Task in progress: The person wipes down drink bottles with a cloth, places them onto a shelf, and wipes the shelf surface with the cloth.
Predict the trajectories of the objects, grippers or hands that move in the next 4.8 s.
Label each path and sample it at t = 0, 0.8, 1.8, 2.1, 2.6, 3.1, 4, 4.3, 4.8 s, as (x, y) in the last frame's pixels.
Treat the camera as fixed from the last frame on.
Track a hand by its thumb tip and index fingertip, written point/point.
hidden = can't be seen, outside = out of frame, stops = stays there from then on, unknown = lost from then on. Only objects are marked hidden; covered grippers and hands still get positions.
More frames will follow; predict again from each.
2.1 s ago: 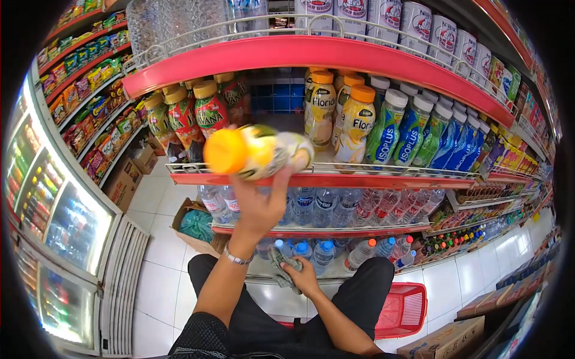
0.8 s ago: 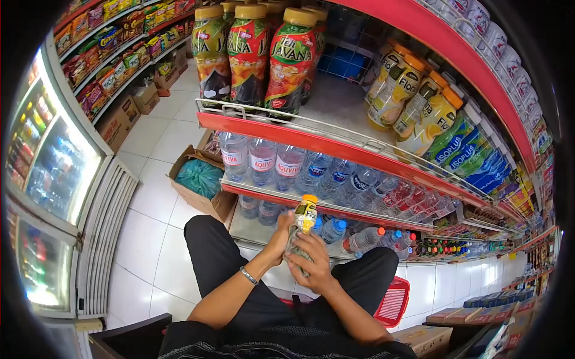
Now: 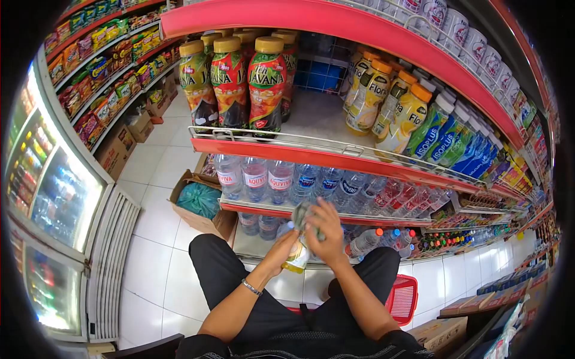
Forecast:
grey-green cloth: (305, 218) (308, 221) (323, 213) (331, 225) hidden hidden (311, 262) stops
yellow Floridina bottle with orange cap: (298, 247) (295, 236) (305, 255) (304, 260) (315, 254) (327, 254) (340, 85) (334, 81) hidden
left hand: (295, 228)/(305, 229) (287, 223)/(298, 224) (304, 236)/(315, 249) (308, 243)/(316, 255) (325, 266)/(306, 238) (331, 267)/(325, 236) (345, 95)/(332, 60) (338, 87)/(332, 48) (338, 84)/(354, 58)
right hand: (309, 227)/(307, 220) (306, 233)/(311, 220) (324, 211)/(323, 207) (326, 223)/(330, 225) (315, 244)/(306, 242) (333, 239)/(328, 242) (311, 246)/(310, 248) stops

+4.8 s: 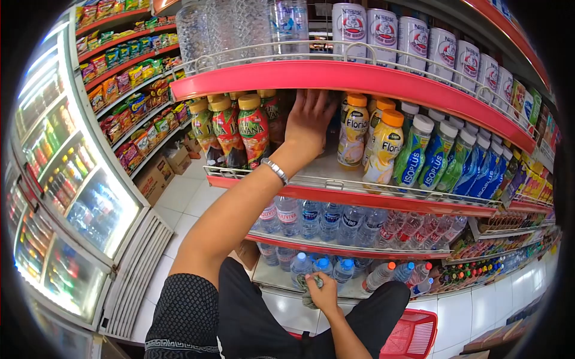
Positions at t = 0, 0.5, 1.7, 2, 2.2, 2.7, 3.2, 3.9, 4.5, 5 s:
grey-green cloth: (311, 291) (309, 290) (310, 291) (310, 292) (308, 291) (334, 270) (314, 247) (306, 265) (319, 249) (309, 250)
yellow Floridina bottle with orange cap: (353, 131) (353, 131) (355, 128) (344, 127) (306, 152) (297, 260) (306, 279) (304, 271) stops
left hand: (321, 124)/(332, 98) (324, 116)/(326, 99) (363, 141)/(338, 118) (357, 143)/(329, 113) (327, 172)/(286, 140) (287, 243)/(296, 241) (298, 257)/(314, 262) (298, 257)/(311, 263) stops
right hand: (307, 277)/(310, 277) (307, 277)/(310, 278) (306, 278)/(311, 278) (306, 277)/(311, 278) (305, 278)/(310, 280) (340, 271)/(345, 265) (311, 256)/(314, 247) (302, 271)/(308, 261) (317, 257)/(322, 245) (306, 259)/(308, 250)

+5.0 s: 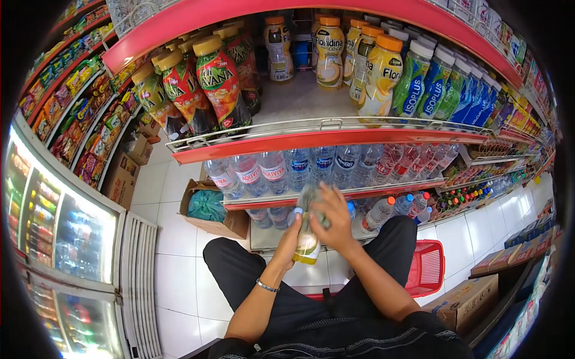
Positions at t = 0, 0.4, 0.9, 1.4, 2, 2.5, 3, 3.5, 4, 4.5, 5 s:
grey-green cloth: (313, 206) (301, 251) (326, 194) (331, 196) (315, 258) (331, 257) (326, 241) (325, 242) (326, 244) stops
yellow Floridina bottle with orange cap: (308, 232) (301, 222) (315, 238) (318, 239) (303, 229) (345, 233) (291, 65) (287, 69) (290, 65) (281, 61) (279, 60)
left hand: (299, 216)/(311, 216) (288, 213)/(301, 211) (306, 222)/(322, 233) (309, 220)/(326, 225) (317, 237)/(297, 216) (340, 246)/(338, 213) (321, 83)/(292, 35) (301, 76)/(276, 42) (304, 96)/(303, 31) (288, 85)/(286, 27) (290, 82)/(286, 30)
right hand: (311, 216)/(312, 206) (304, 256)/(305, 241) (327, 186)/(323, 187) (330, 200)/(332, 196) (320, 223)/(307, 225) (332, 226)/(328, 221) (325, 223)/(323, 226) (323, 226)/(322, 227) (323, 228)/(322, 229) (321, 231)/(321, 232) (320, 232)/(321, 233)

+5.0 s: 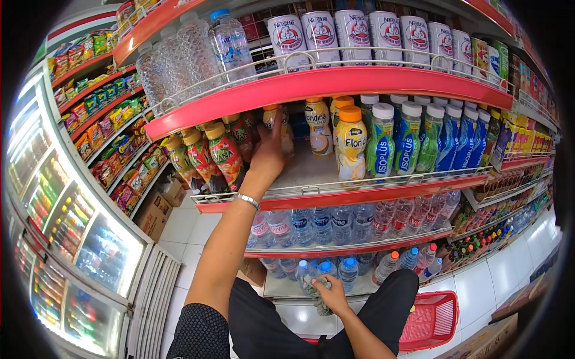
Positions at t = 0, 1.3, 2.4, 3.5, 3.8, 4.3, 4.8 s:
grey-green cloth: (319, 294) (319, 295) (322, 255) (291, 294) (311, 250) (299, 281) (293, 296)
yellow Floridina bottle with orange cap: (319, 126) (283, 180) (319, 280) (308, 270) (316, 281) (314, 274) (304, 273)
left hand: (285, 153)/(278, 110) (303, 191)/(246, 169) (304, 267)/(317, 264) (288, 260)/(305, 263) (304, 268)/(314, 268) (298, 264)/(312, 263) (286, 258)/(299, 257)
right hand: (313, 281)/(316, 282) (312, 281)/(315, 283) (318, 259)/(319, 245) (292, 301)/(291, 288) (311, 255)/(309, 245) (300, 290)/(297, 277) (296, 304)/(294, 289)

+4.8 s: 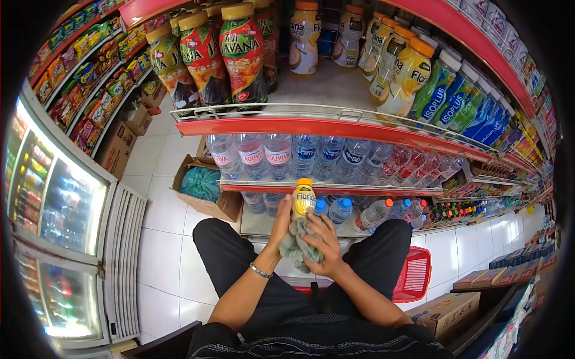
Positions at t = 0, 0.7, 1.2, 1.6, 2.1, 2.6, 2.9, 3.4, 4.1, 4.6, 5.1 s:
grey-green cloth: (300, 244) (309, 236) (330, 197) (332, 202) (307, 229) (315, 241) (314, 232) (325, 227) (329, 197) (325, 214) (311, 225)
yellow Floridina bottle with orange cap: (303, 214) (301, 215) (310, 236) (310, 238) (306, 227) (288, 205) (298, 221) (301, 212) (305, 239) (306, 196) (328, 65)
left hand: (287, 195)/(301, 194) (287, 198)/(307, 205) (307, 209)/(328, 223) (305, 208)/(329, 225) (296, 202)/(315, 206) (297, 209)/(285, 195) (321, 234)/(280, 205) (322, 222)/(292, 204) (297, 206)/(325, 222) (322, 206)/(292, 182) (373, 81)/(325, 24)
right hand: (304, 254)/(303, 236) (307, 244)/(308, 226) (329, 189)/(326, 190) (330, 191)/(337, 191) (305, 240)/(312, 225) (318, 238)/(321, 227) (322, 218)/(305, 216) (324, 226)/(323, 223) (328, 192)/(332, 195) (323, 215)/(326, 201) (312, 226)/(316, 213)

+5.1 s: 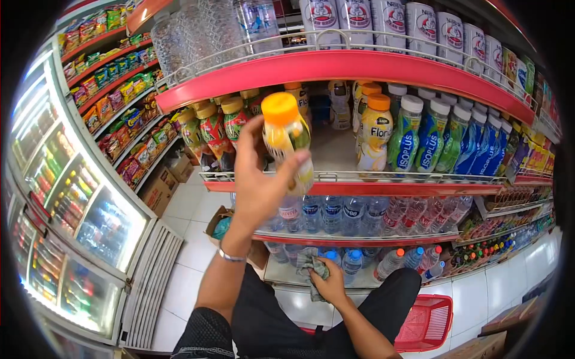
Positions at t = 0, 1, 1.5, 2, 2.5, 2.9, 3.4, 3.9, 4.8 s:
grey-green cloth: (311, 270) (308, 277) (307, 278) (306, 278) (311, 275) (309, 274) (312, 274) (342, 260) (309, 257)
yellow Floridina bottle with orange cap: (287, 144) (296, 123) (292, 123) stops
yellow Floridina bottle with orange cap: (340, 104) (340, 104) (340, 104) (340, 104) (341, 104) (337, 105) (322, 165) (311, 257) (313, 262)
left hand: (307, 154)/(273, 117) (303, 128)/(280, 94) (293, 145)/(302, 100) (333, 117)/(334, 100) (341, 99)/(338, 71) (338, 106)/(334, 81) (322, 186)/(314, 174) (293, 243)/(294, 229) (297, 250)/(308, 250)
right hand: (311, 271)/(317, 261) (307, 276)/(311, 263) (306, 278)/(309, 264) (306, 279)/(309, 264) (310, 277)/(314, 262) (308, 278)/(312, 263) (311, 275)/(315, 261) (355, 259)/(356, 247) (308, 263)/(316, 250)

